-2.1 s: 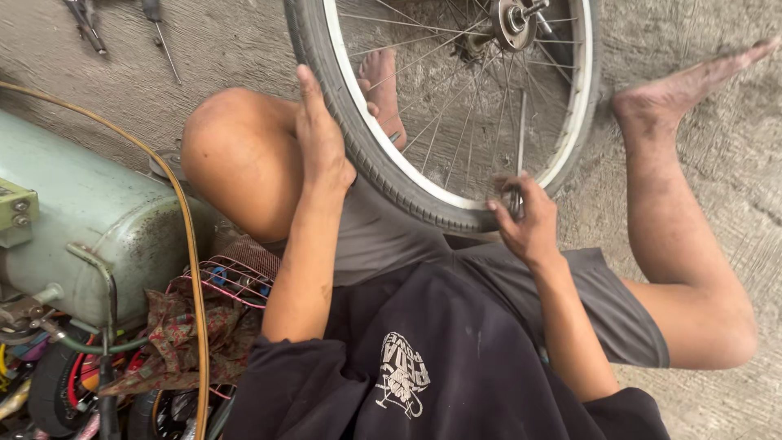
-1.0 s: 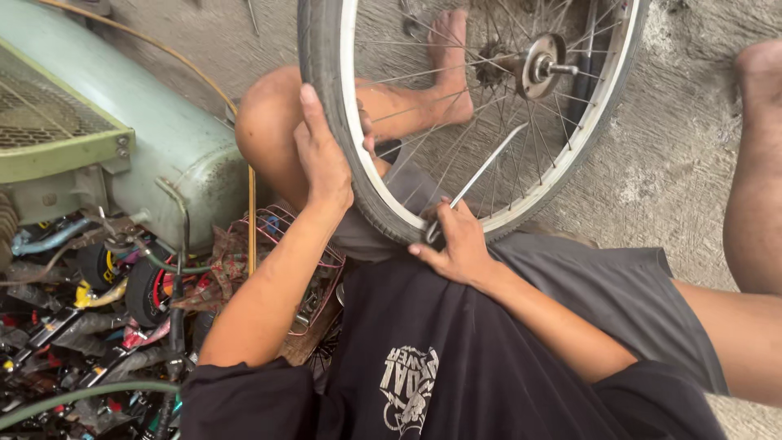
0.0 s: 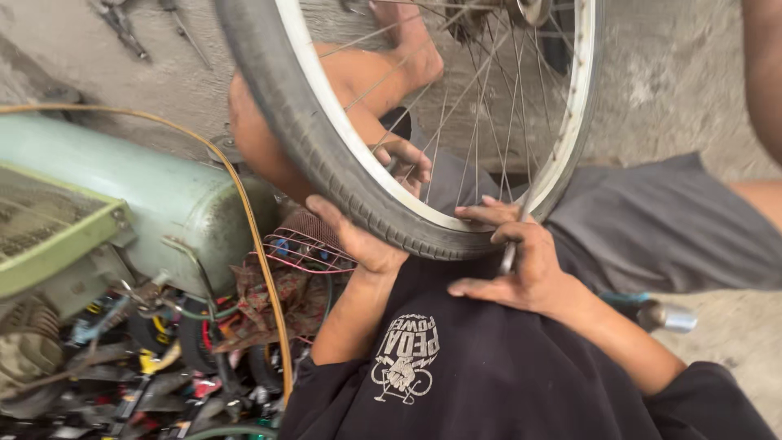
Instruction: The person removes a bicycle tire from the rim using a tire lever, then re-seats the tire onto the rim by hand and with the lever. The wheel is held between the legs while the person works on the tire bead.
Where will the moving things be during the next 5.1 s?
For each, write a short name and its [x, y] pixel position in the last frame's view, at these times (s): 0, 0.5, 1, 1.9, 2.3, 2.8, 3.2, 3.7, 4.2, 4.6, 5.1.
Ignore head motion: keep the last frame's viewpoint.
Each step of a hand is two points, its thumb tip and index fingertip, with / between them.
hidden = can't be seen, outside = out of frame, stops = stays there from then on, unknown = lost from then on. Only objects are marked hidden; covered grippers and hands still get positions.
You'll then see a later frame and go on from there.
spoked bicycle wheel with tire: [422, 110] [392, 114] [408, 142] [425, 47] [438, 12] [444, 16] [443, 40] [457, 60] [490, 30] [759, 50] outside
long metal tire lever: [528, 205] [516, 220] [503, 192] [534, 190] [556, 184] [548, 188] [572, 195] [565, 187] [573, 165] [764, 227] hidden
left hand: [306, 207]/[384, 158] [377, 263]/[433, 215] [335, 233]/[402, 191] [464, 179]/[475, 158] [473, 176]/[485, 154] [467, 177]/[479, 152] [474, 194]/[486, 167] [498, 173]/[521, 144] [397, 108]/[450, 86] [726, 103]/[753, 70] outside
right hand: [451, 292]/[493, 239] [437, 294]/[473, 260] [428, 287]/[463, 245] [469, 306]/[496, 251] [482, 298]/[527, 245] [474, 290]/[515, 243] [490, 293]/[540, 250] [480, 287]/[533, 243] [481, 253]/[535, 203] [607, 240]/[690, 171] outside

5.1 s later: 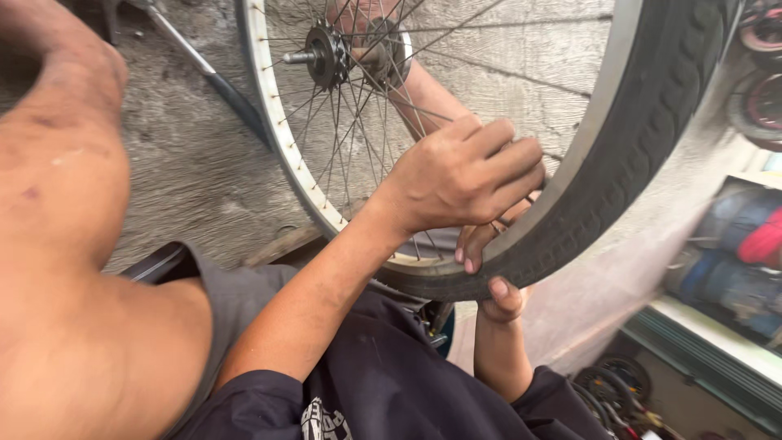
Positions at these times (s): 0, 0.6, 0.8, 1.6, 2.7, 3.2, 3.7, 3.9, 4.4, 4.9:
spoked bicycle wheel with tire: [477, 128] [428, 117] [428, 139] [136, 231] [169, 236] [242, 245] [281, 251] [296, 234] [292, 214] [180, 232]
long metal tire lever: hidden hidden hidden [246, 281] [348, 181] [415, 259] [431, 326] [454, 380] [439, 366] [356, 254]
left hand: [525, 187]/[527, 166] [503, 165]/[505, 146] [448, 211]/[459, 174] [90, 413]/outside [167, 357]/[92, 337] [275, 301]/[218, 251] [339, 328]/[317, 305] [355, 330]/[333, 307] [351, 329]/[334, 309] [291, 399]/[268, 349]
right hand: [491, 283]/[486, 245] [469, 278]/[458, 248] [434, 328]/[442, 232] [206, 432]/[219, 347] [396, 270]/[385, 211] [449, 283]/[444, 249] [491, 344]/[449, 324] [497, 401]/[467, 376] [469, 395]/[455, 357] [365, 258]/[380, 226]

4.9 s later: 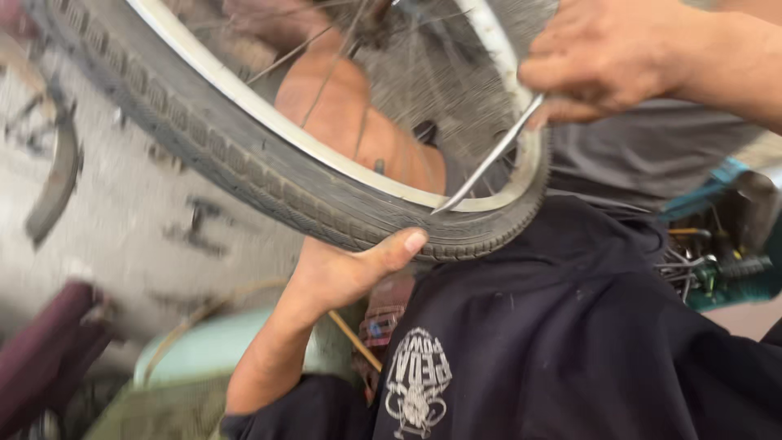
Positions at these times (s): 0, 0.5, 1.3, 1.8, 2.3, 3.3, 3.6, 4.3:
spoked bicycle wheel with tire: [318, 116] [309, 162] [338, 170] [330, 169] [368, 140] [331, 130] [312, 146] [362, 141]
long metal tire lever: [519, 125] [456, 154] [475, 167] [544, 187] [636, 217] [546, 161] [558, 159] [587, 264]
left hand: [415, 240]/[405, 205] [382, 286]/[349, 244] [397, 267]/[289, 263] [435, 269]/[313, 267] [456, 234]/[348, 209] [425, 251]/[314, 226] [406, 268]/[302, 255] [439, 231]/[320, 208]
right hand: [531, 127]/[548, 85] [462, 167]/[462, 127] [484, 181]/[490, 154] [553, 199]/[587, 158] [612, 224]/[704, 214] [553, 173]/[597, 148] [562, 179]/[603, 149] [556, 257]/[588, 252]

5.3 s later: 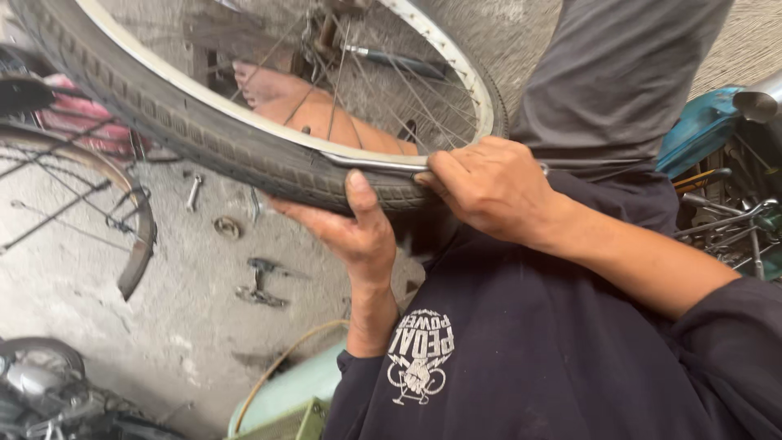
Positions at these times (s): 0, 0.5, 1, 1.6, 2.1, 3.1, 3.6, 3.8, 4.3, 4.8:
spoked bicycle wheel with tire: [281, 92] [276, 92] [273, 126] [280, 118] [300, 114] [281, 119] [283, 118] [276, 114] [284, 141] [282, 147]
long metal tire lever: [434, 166] [416, 121] [366, 145] [384, 134] [372, 116] [390, 98] [425, 97] [389, 71] [491, 28] [474, 94]
left hand: [354, 182]/[260, 180] [363, 193]/[270, 180] [370, 238]/[288, 226] [364, 239]/[333, 175] [364, 245]/[330, 178] [335, 217]/[212, 201] [285, 149]/[167, 176] [277, 159]/[162, 181] [276, 206]/[202, 223] [277, 206]/[234, 202]
right hand: [423, 178]/[447, 176] [428, 128]/[458, 99] [372, 150]/[370, 122] [374, 186]/[385, 145] [342, 162]/[369, 154] [376, 175]/[384, 141] [436, 106]/[458, 83] [386, 133]/[416, 110] [467, 87]/[470, 61] [463, 153]/[370, 125]

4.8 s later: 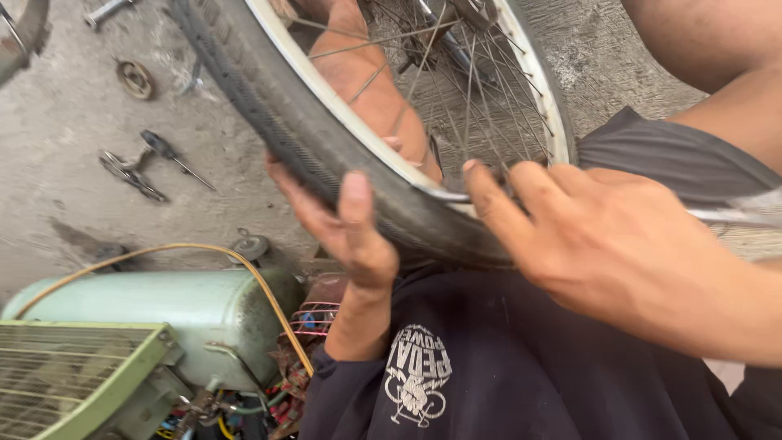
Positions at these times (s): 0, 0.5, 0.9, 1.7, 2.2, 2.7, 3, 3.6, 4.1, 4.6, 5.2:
spoked bicycle wheel with tire: [379, 116] [386, 127] [376, 114] [332, 118] [333, 115] [355, 130] [355, 126] [306, 154] [303, 165] [311, 161] [289, 182]
long metal tire lever: [599, 210] [591, 354] [602, 338] [410, 145] [382, 135] [381, 134] [401, 124] [422, 118] [410, 109] [390, 108] [390, 128]
left hand: [351, 179]/[275, 127] [432, 219]/[332, 152] [441, 195]/[328, 122] [325, 210]/[255, 150] [287, 154]/[199, 118] [342, 218]/[303, 166] [329, 260]/[296, 185] [339, 277]/[307, 235] [351, 303]/[310, 259] [371, 307]/[329, 256] [315, 269]/[323, 278]
right hand: [544, 238]/[485, 162] [518, 270]/[511, 197] [493, 261]/[512, 232] [403, 181]/[384, 147] [366, 167]/[374, 137] [361, 168]/[373, 139] [359, 170]/[381, 136] [375, 169]/[416, 129] [337, 170]/[361, 155] [362, 192]/[376, 164] [360, 208]/[364, 180]

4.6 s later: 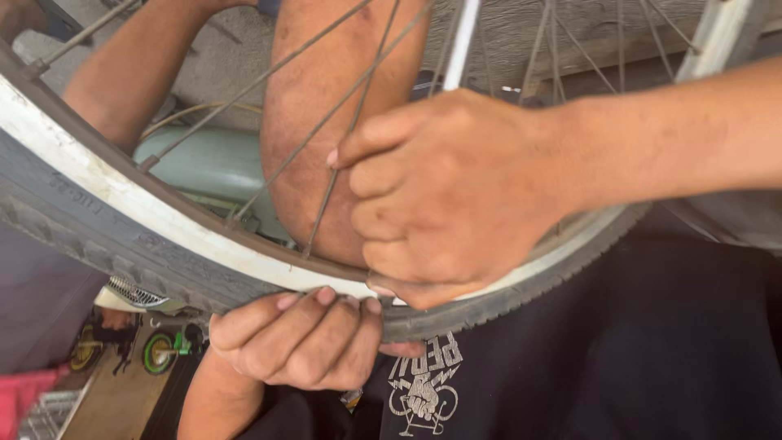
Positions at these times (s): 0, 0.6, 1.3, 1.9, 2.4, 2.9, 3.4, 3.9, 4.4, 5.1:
spoked bicycle wheel with tire: [342, 159] [320, 185] [374, 168] [389, 182] [405, 193] [361, 183] [368, 155] [381, 218] [354, 215] [382, 229]
long metal tire lever: [440, 134] [441, 142] [620, 308] [633, 318] [610, 370] [576, 400] [586, 197] [561, 202] [621, 202] [611, 210]
left hand: [408, 340]/[366, 310] [355, 312]/[363, 329] [437, 350]/[408, 294] [429, 333]/[454, 314] [446, 342]/[464, 327] [416, 338]/[441, 320] [421, 329]/[438, 322] [450, 384]/[448, 356] [431, 395]/[432, 417] [450, 393]/[442, 405]
right hand: [396, 286]/[415, 235] [394, 307]/[401, 249] [519, 322]/[539, 305] [610, 335]/[582, 269] [593, 383]/[568, 303] [555, 388]/[559, 330] [490, 281]/[529, 236] [481, 309]/[523, 256] [497, 354]/[541, 305] [494, 355]/[540, 310]

